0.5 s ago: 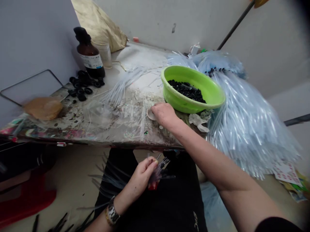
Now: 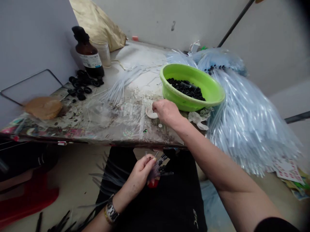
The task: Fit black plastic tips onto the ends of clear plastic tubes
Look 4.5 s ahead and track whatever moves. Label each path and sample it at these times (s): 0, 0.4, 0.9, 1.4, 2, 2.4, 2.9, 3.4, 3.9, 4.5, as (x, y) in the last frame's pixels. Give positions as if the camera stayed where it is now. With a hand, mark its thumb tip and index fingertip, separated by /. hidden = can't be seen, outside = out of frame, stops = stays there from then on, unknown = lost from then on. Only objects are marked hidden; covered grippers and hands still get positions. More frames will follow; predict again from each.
bunch of clear tubes with black tips: (144, 174) (144, 174) (147, 177) (149, 179) (149, 179) stops
small black plastic tip: (153, 110) (154, 112) (168, 148) (169, 153) (170, 156) (171, 159) (171, 161) (171, 163) (170, 166) (170, 163)
left hand: (156, 158)/(154, 167) (157, 159)/(154, 167) (158, 161)/(157, 168) (160, 164)/(161, 169) (161, 166)/(162, 172) (164, 166)/(160, 176) (164, 167)/(165, 171) (165, 167)/(162, 175) (165, 169)/(160, 179) (165, 168)/(163, 175)
right hand: (157, 108)/(155, 110) (158, 111)/(157, 115) (170, 148)/(173, 152) (172, 154)/(174, 158) (173, 157)/(175, 161) (174, 159)/(176, 164) (174, 162)/(178, 167) (176, 162)/(178, 169) (174, 164)/(176, 170) (171, 166)/(174, 166)

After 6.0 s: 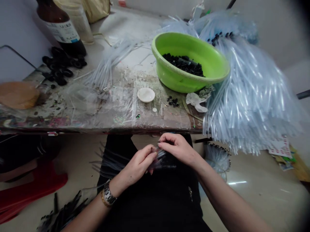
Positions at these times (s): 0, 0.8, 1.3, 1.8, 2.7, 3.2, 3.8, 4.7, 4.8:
bunch of clear tubes with black tips: (144, 163) (144, 165) (142, 159) (140, 159) (139, 160) (139, 160) (140, 162) (141, 164) (141, 165)
small black plastic tip: hidden (177, 103) (171, 99) (149, 92) (140, 96) (143, 96) (158, 131) (159, 137) (159, 137)
left hand: (157, 153)/(157, 160) (156, 151)/(154, 160) (154, 146)/(152, 154) (152, 147)/(151, 155) (152, 146)/(150, 155) (151, 146)/(149, 154) (151, 146)/(151, 154) (153, 149)/(154, 157) (153, 150)/(154, 156)
right hand: (159, 145)/(162, 148) (178, 105)/(177, 104) (173, 102)/(173, 102) (150, 93)/(148, 95) (144, 94)/(143, 98) (146, 94)/(145, 97) (159, 133)/(160, 135) (161, 138)/(163, 141) (161, 139)/(163, 142)

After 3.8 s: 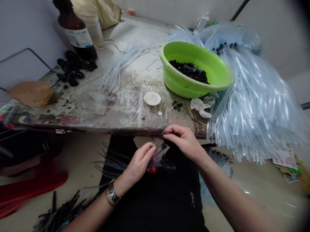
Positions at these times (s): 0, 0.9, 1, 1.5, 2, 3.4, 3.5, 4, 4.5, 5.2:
bunch of clear tubes with black tips: (145, 164) (146, 166) (146, 166) (146, 167) (147, 168) (148, 168) stops
small black plastic tip: (163, 134) (164, 140) (164, 140) (165, 145) (167, 149) (168, 151) stops
left hand: (156, 149)/(156, 156) (158, 152)/(158, 159) (158, 152)/(159, 159) (159, 153)/(158, 161) (160, 155)/(158, 163) (162, 154)/(162, 162) stops
right hand: (164, 135)/(165, 138) (166, 141)/(168, 144) (166, 142)/(169, 145) (167, 146)/(170, 151) (170, 149)/(171, 155) (171, 151)/(172, 152) (171, 150)/(172, 151) (171, 150)/(173, 151) (168, 155)/(173, 155) (172, 150)/(174, 154)

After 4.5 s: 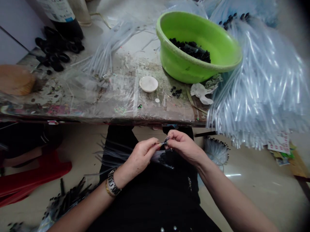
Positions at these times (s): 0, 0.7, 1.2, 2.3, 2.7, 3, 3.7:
bunch of clear tubes with black tips: (145, 157) (146, 157) (147, 158) (148, 152) (144, 146) (146, 148) (148, 137)
left hand: (159, 145)/(159, 152) (161, 144)/(161, 151) (163, 146)/(162, 153) (161, 140)/(160, 146) (156, 134)/(156, 141) (157, 138)/(160, 142) (155, 144)/(155, 142)
right hand: (165, 143)/(170, 143) (169, 138)/(171, 142) (168, 140)/(170, 144) (169, 133)/(166, 136) (155, 156)/(154, 138) (153, 139)/(149, 132) (160, 143)/(152, 128)

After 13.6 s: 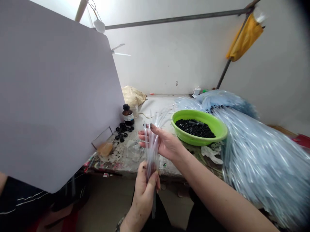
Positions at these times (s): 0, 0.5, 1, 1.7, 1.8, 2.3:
bunch of plain clear tubes: (152, 158) (162, 167) (176, 180) (165, 185) (147, 176) (112, 188)
left hand: (156, 171)/(156, 170) (147, 207)/(148, 203) outside/(156, 224) (174, 196)/(170, 201) (165, 189)/(161, 186) (131, 172)/(128, 176)
right hand: (153, 123)/(147, 128) (164, 147)/(160, 144) (178, 169)/(176, 164) (178, 199)/(169, 169) (178, 198)/(171, 170) outside

